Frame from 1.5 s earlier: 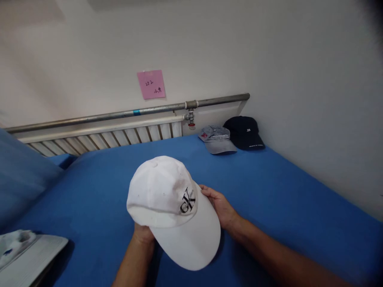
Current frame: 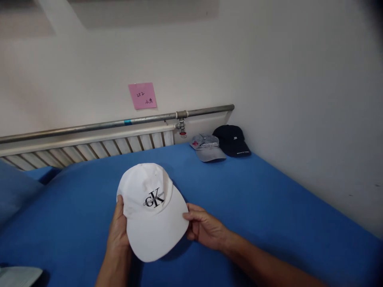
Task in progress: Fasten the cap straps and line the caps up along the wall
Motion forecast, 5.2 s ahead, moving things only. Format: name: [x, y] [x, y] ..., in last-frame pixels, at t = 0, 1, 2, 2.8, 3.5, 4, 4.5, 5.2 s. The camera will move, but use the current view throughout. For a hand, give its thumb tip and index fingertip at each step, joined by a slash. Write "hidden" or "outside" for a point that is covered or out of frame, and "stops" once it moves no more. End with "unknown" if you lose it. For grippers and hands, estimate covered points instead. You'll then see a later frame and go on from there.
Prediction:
white cap with black CK logo: [151, 209] [175, 148] [178, 151] stops
left hand: [126, 192]/[139, 188] [153, 198]/[156, 197] unknown
right hand: [183, 215]/[180, 210] [186, 159]/[188, 158] [190, 156]/[189, 157] [191, 160]/[191, 159] [180, 172]/[177, 168] [189, 168]/[183, 166] [177, 201]/[171, 199] [182, 168]/[177, 163]

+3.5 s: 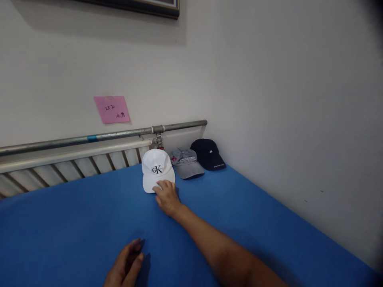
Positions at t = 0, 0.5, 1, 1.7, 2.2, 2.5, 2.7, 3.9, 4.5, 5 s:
off-white cap with brass buckle: hidden hidden hidden hidden hidden hidden hidden hidden [121, 211] [169, 271]
right hand: [157, 195]/[153, 189] [166, 188]/[161, 186] [152, 235]/[145, 233] [159, 188]/[154, 184] [162, 187]/[157, 183] [161, 193]/[157, 187] [156, 202]/[151, 196] [146, 239]/[142, 235] [165, 228]/[162, 207] [168, 239]/[169, 242]

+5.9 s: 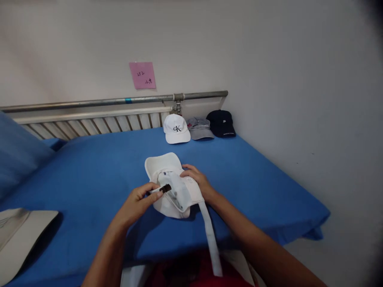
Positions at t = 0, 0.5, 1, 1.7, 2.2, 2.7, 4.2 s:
off-white cap with brass buckle: [171, 186] [168, 209] [169, 224] [165, 227] [167, 223] [168, 220] [168, 216]
left hand: [162, 192]/[165, 192] [154, 215]/[155, 217] [168, 228]/[166, 228] [155, 224]/[157, 220] [153, 226]/[156, 218] [150, 224]/[150, 218] [152, 220]/[153, 213]
right hand: [184, 181]/[181, 179] [193, 241]/[186, 236] [175, 230]/[174, 225] [183, 235]/[179, 220] [175, 218]/[176, 220] [165, 225]/[169, 225] [158, 225]/[163, 227]

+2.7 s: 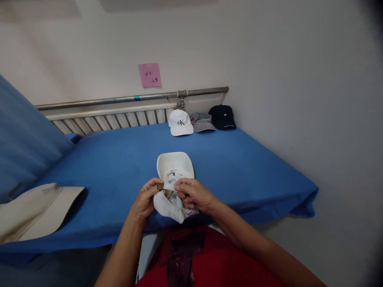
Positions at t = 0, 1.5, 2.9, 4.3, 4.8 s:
left hand: [162, 186]/[161, 185] [163, 186]/[163, 183] [165, 192]/[164, 187] [178, 188]/[179, 187] [176, 190]/[176, 189]
right hand: [173, 187]/[177, 189] [168, 188]/[171, 192] [172, 191]/[174, 194] [187, 191]/[184, 184] [186, 190]/[183, 184]

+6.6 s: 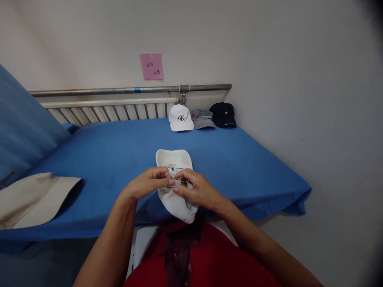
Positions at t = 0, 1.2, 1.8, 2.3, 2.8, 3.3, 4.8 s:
off-white cap with brass buckle: [177, 183] [187, 184] [185, 181] [181, 181] [185, 181] [185, 183] [187, 179]
left hand: [174, 182]/[167, 184] [184, 173]/[192, 169] [190, 176]/[192, 165] [191, 177]/[193, 166] [190, 176]/[191, 166] [188, 178]/[190, 169] [178, 169]/[177, 174]
right hand: [175, 188]/[175, 181] [194, 176]/[194, 177] [199, 175]/[197, 178] [196, 179]/[196, 186] [197, 177]/[196, 176] [192, 179]/[190, 175] [191, 169]/[194, 172]

